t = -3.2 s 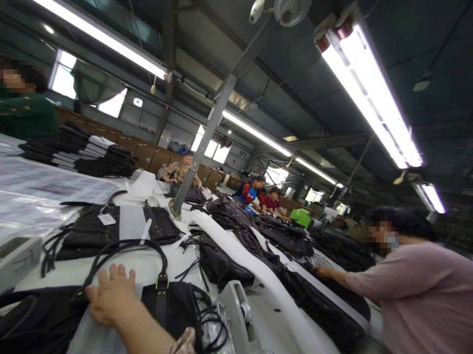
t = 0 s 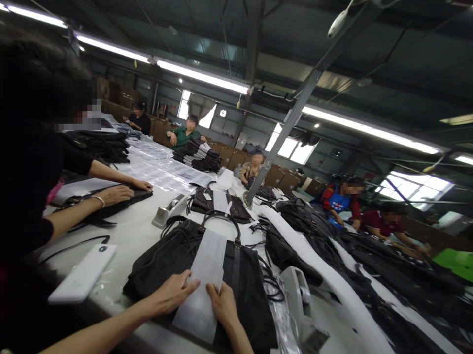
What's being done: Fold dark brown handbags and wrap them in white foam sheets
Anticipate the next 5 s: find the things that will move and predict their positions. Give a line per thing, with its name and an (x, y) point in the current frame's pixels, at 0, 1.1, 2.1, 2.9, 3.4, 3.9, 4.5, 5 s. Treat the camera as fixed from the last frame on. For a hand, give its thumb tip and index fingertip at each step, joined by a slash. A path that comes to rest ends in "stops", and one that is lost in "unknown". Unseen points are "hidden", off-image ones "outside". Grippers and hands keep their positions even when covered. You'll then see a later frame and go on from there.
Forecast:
piece of clear tape: hidden hidden hidden hidden hidden (316, 350) (291, 310) (204, 257)
left hand: (199, 286)/(195, 275) (195, 276)/(192, 279) (215, 310)/(207, 282) (212, 315)/(206, 288) (212, 316)/(205, 288) (211, 316)/(205, 288) (215, 311)/(207, 283) (217, 306)/(208, 280)
right hand: (210, 282)/(210, 289) (205, 285)/(204, 273) (209, 275)/(209, 260) (319, 316)/(315, 328) (321, 314)/(321, 323) (319, 348)/outside (290, 308)/(288, 312) (208, 257)/(205, 258)

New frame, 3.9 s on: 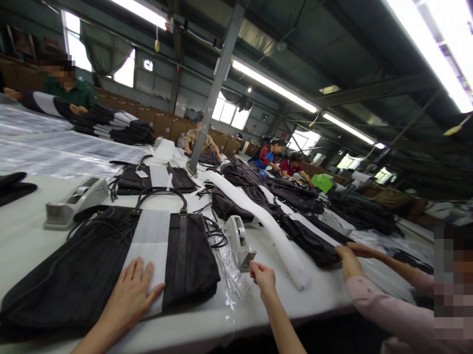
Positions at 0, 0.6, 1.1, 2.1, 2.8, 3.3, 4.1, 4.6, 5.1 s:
piece of clear tape: (249, 262) (229, 246) (142, 237) hidden hidden hidden hidden hidden hidden
piece of clear tape: hidden hidden hidden hidden hidden hidden (211, 241) (158, 237) (155, 242)
left hand: (161, 284)/(152, 264) (163, 279)/(152, 259) (163, 275)/(153, 255) (164, 279)/(152, 259) (163, 282)/(153, 263) (163, 283)/(152, 263) (163, 279)/(152, 260) (163, 275)/(151, 256) unknown
right hand: (251, 260)/(250, 269) (228, 246)/(228, 248) (147, 235)/(143, 237) (194, 220)/(195, 216) (248, 239)/(249, 246) unknown

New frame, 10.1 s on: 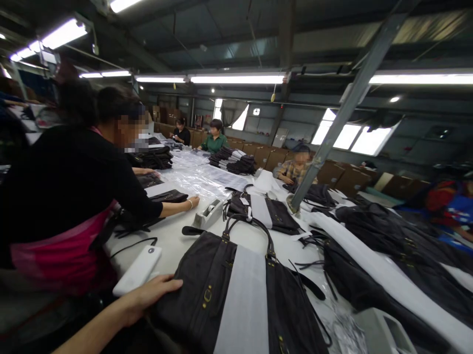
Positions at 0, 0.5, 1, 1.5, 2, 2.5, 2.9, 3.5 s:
dark brown handbag: (240, 300) (228, 330) (231, 310) (239, 308) (243, 306) (239, 300) (239, 297) (240, 301)
white foam sheet: (244, 300) (230, 326) (238, 297) stops
left hand: (184, 279)/(184, 282) (173, 299)/(171, 288) (253, 293)/(245, 279) (312, 317)/(304, 306) (296, 303)/(295, 308) (297, 303)/(300, 302) (294, 303)/(296, 300) (286, 291)/(285, 288)

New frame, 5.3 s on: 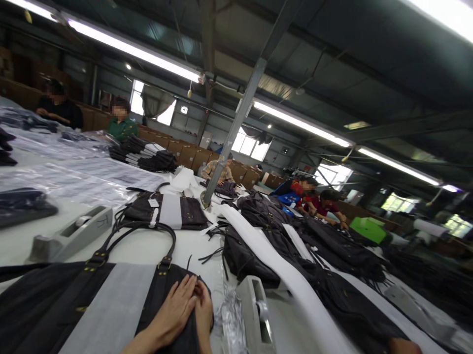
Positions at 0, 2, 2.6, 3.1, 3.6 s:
dark brown handbag: (107, 313) (84, 336) (82, 338) outside outside
white foam sheet: (115, 310) (115, 310) (115, 310) outside outside
left hand: (195, 302)/(199, 284) (28, 302)/(44, 276) (51, 266)/(46, 261) (40, 273)/(29, 273) (79, 277)/(78, 262)

